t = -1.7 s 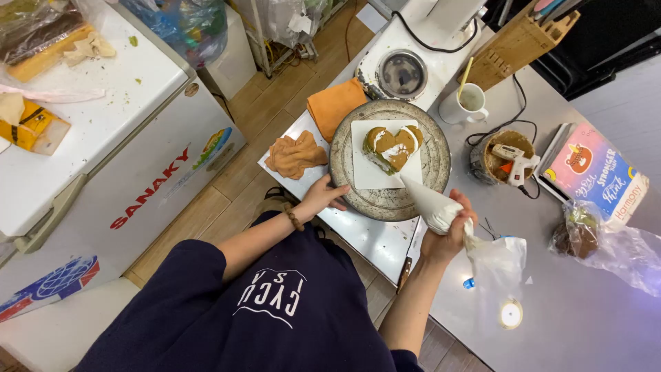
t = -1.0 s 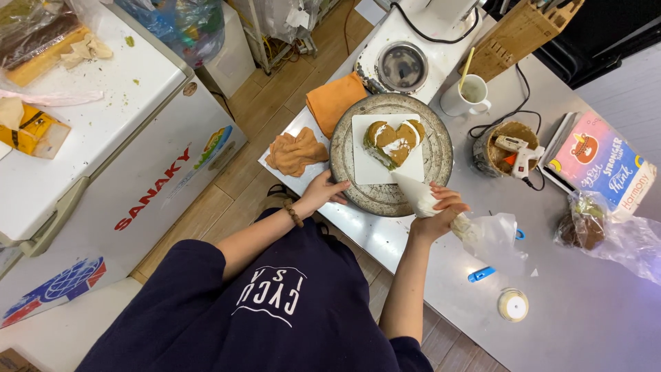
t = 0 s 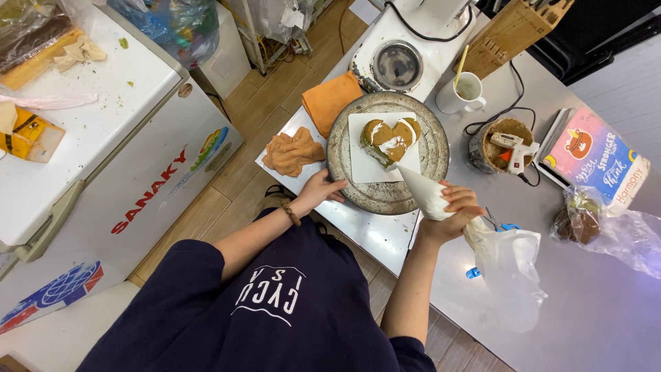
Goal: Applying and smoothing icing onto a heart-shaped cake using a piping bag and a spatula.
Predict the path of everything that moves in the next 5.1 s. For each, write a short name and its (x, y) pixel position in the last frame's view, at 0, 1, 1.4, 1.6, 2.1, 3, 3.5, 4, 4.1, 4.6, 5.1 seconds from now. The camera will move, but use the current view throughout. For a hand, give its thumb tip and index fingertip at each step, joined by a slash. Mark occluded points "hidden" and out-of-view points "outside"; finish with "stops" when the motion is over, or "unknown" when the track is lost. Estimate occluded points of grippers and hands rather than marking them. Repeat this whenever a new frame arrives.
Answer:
white icing piping bag: (444, 207) (464, 203) (469, 213) (468, 213) (461, 213) (467, 219) (460, 206) (469, 215) (467, 213) (460, 202) (474, 218)
heart-shaped cake on white board: (390, 141) (399, 135) (404, 139) (402, 144) (401, 151) (386, 152) (381, 147) (381, 142) (381, 141) (390, 134) (400, 140)
left hand: (345, 181)/(342, 175) (318, 144)/(327, 155) (301, 128)/(316, 133) (302, 134)/(318, 142) (309, 144)/(321, 153) (296, 131)/(314, 141) (308, 147)/(322, 164) (302, 136)/(316, 142) (308, 141)/(321, 153) (303, 144)/(320, 160) (288, 130)/(308, 132)
right hand: (486, 219)/(454, 211) (495, 202)/(466, 200) (507, 215)/(477, 212) (506, 215)/(476, 212) (493, 212)/(462, 209) (501, 220)/(469, 217) (492, 205)/(462, 204) (506, 218)/(474, 215) (502, 215)/(471, 211) (490, 198)/(463, 198) (510, 219)/(480, 217)

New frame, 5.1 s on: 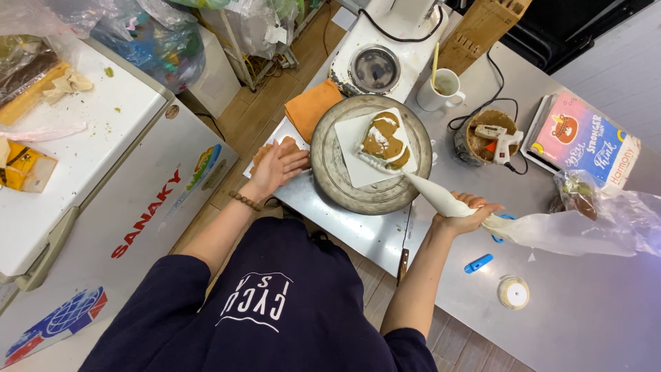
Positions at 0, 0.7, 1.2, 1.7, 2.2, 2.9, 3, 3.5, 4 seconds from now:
white icing piping bag: (468, 213) (457, 212) (471, 227) (462, 206) (496, 224) (455, 194) (459, 197) (482, 213) (466, 215)
heart-shaped cake on white board: (385, 142) (387, 152) (380, 156) (374, 153) (373, 147) (386, 139) (387, 140) (393, 149) (388, 157)
left hand: (274, 141)/(295, 141) (295, 157)/(311, 166) (283, 139)/(302, 139) (280, 150)/(302, 153) (303, 158)/(315, 159) (329, 186)/(334, 194) (327, 180)/(332, 188) (297, 149)/(300, 141) (306, 163)/(309, 162)
right hand: (503, 210)/(474, 211) (490, 211)/(460, 209) (504, 226)/(474, 224) (497, 204)/(467, 204) (520, 232)/(517, 211) (488, 190)/(457, 194) (491, 192)/(460, 197) (520, 213)/(486, 215) (501, 217)/(468, 219)

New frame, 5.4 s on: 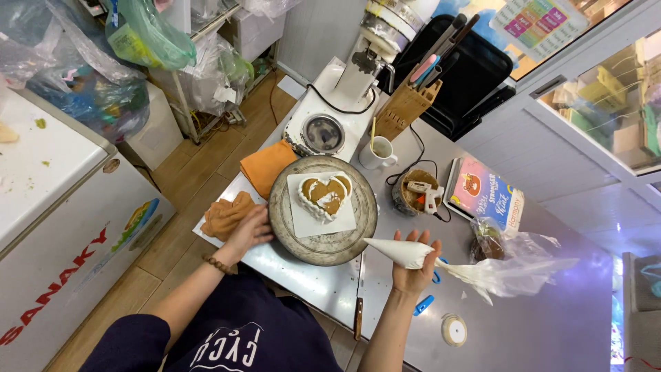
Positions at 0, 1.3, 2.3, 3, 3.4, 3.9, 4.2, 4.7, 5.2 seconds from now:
white icing piping bag: (426, 258) (394, 234) (411, 235) (418, 236) (411, 219) (397, 246) (370, 214) (363, 207) (373, 223)
heart-shaped cake on white board: (324, 195) (338, 193) (345, 209) (336, 217) (329, 212) (330, 215) (323, 214) (326, 213) (330, 216)
left hand: (262, 210)/(268, 203) (288, 245)/(299, 258) (252, 213)/(265, 215) (254, 219)/(266, 223) (253, 225)/(266, 226) (262, 218)/(273, 229) (262, 204)/(271, 217) (259, 201)/(267, 212) (258, 197)/(265, 208)
right hand: (441, 256)/(440, 241) (420, 230)/(393, 235) (442, 234)/(415, 237) (446, 234)/(419, 239) (440, 215)/(414, 221) (409, 246)/(400, 241) (396, 212)/(373, 222) (389, 211)/(365, 221) (408, 232)/(382, 237)

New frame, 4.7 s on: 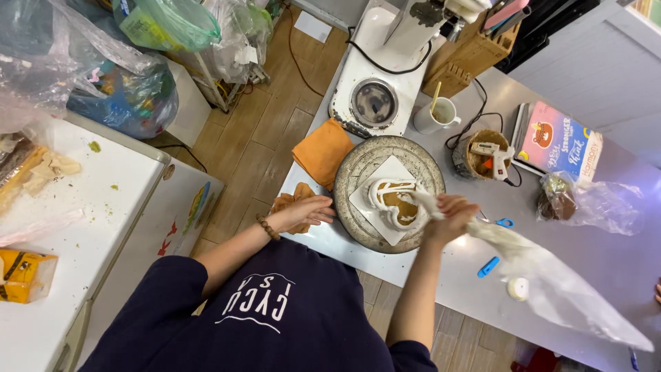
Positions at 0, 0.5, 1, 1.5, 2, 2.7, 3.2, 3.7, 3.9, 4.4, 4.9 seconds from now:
white icing piping bag: (460, 220) (476, 230) (449, 243) (462, 256) (464, 244) (428, 215) (489, 249) (477, 246) (480, 255) stops
heart-shaped cake on white board: (395, 202) (398, 204) (395, 206) (395, 207) (394, 206) (394, 203) (397, 205) (402, 191) (406, 184) (400, 174) (393, 178)
wooden-handled icing spatula: (430, 278) (430, 278) (430, 278) (430, 278) (430, 278) (430, 278) (430, 278) (430, 278) (423, 262) (450, 254) (427, 241)
left hand: (327, 201)/(331, 204) (324, 197)/(328, 201) (324, 195)/(330, 200) (323, 196)/(328, 202) (324, 197)/(330, 203) (324, 196)/(331, 201) (328, 206)/(332, 211) (320, 183)/(324, 179) (323, 179)/(324, 172) (332, 191)/(329, 182) (331, 199)/(335, 188)
right hand: (477, 209)/(448, 216) (500, 229)/(468, 233) (466, 238)/(437, 245) (489, 253)/(458, 257) (491, 241)/(459, 242) (448, 209)/(425, 220) (511, 244)/(483, 246) (467, 250)/(474, 245) (420, 277)/(438, 260) (439, 269)/(438, 266) (426, 266)/(433, 249)

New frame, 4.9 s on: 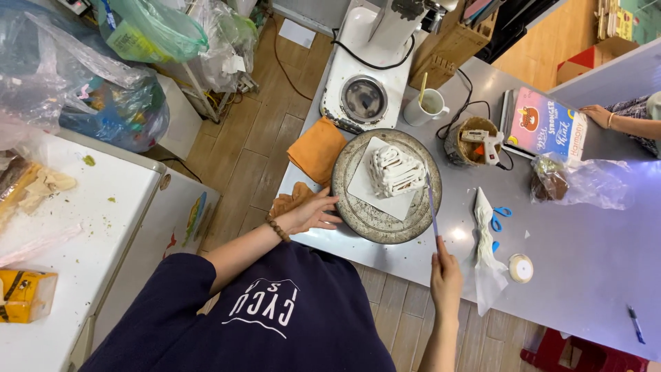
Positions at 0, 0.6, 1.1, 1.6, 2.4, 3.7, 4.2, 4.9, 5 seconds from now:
heart-shaped cake on white board: (396, 172) (394, 168) (390, 171) (388, 174) (391, 182) (407, 186) (406, 179) (394, 174) (394, 173)
wooden-handled icing spatula: (436, 229) (426, 227) (433, 234) (416, 233) (414, 240) (417, 248) (436, 249) (421, 229) (404, 226)
left hand: (336, 197)/(338, 186) (331, 199)/(337, 191) (319, 183)/(327, 182) (329, 195)/(337, 194) (325, 186)/(333, 180) (322, 182)/(331, 183) (321, 181)/(332, 189) (314, 182)/(321, 179) (315, 182)/(322, 179)
right hand: (434, 255)/(440, 238) (427, 253)/(430, 238) (436, 268)/(441, 252) (421, 270)/(426, 255) (427, 274)/(430, 258) (427, 278)/(431, 263) (435, 281)/(442, 267) (419, 258)/(426, 245) (408, 257)/(413, 241)

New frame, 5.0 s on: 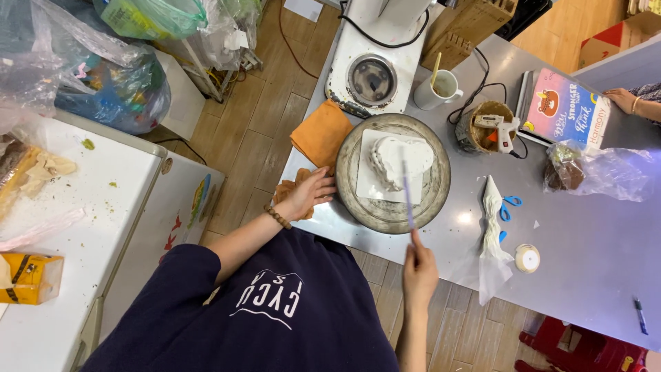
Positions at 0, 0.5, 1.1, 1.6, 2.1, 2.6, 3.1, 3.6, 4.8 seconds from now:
heart-shaped cake on white board: (401, 161) (400, 165) (399, 172) (398, 175) (395, 164) (392, 158) (392, 159) (393, 160) (402, 153)
wooden-handled icing spatula: (410, 216) (392, 226) (456, 207) (446, 181) (393, 170) (389, 180) (389, 183) (383, 174) (392, 138)
left hand: (320, 170)/(327, 167) (323, 171)/(329, 168) (335, 180)/(349, 190) (349, 203)/(355, 210) (338, 198)/(346, 191) (334, 201)/(343, 189) (320, 192)/(329, 176) (339, 197)/(346, 184) (364, 207)/(355, 175)
right hand: (414, 247)/(420, 231) (396, 254)/(400, 239) (463, 253)/(469, 233) (470, 193)/(456, 174) (415, 166)/(427, 168) (420, 167)/(427, 172) (414, 177)/(423, 178) (410, 163)/(420, 169) (418, 136)/(416, 126)

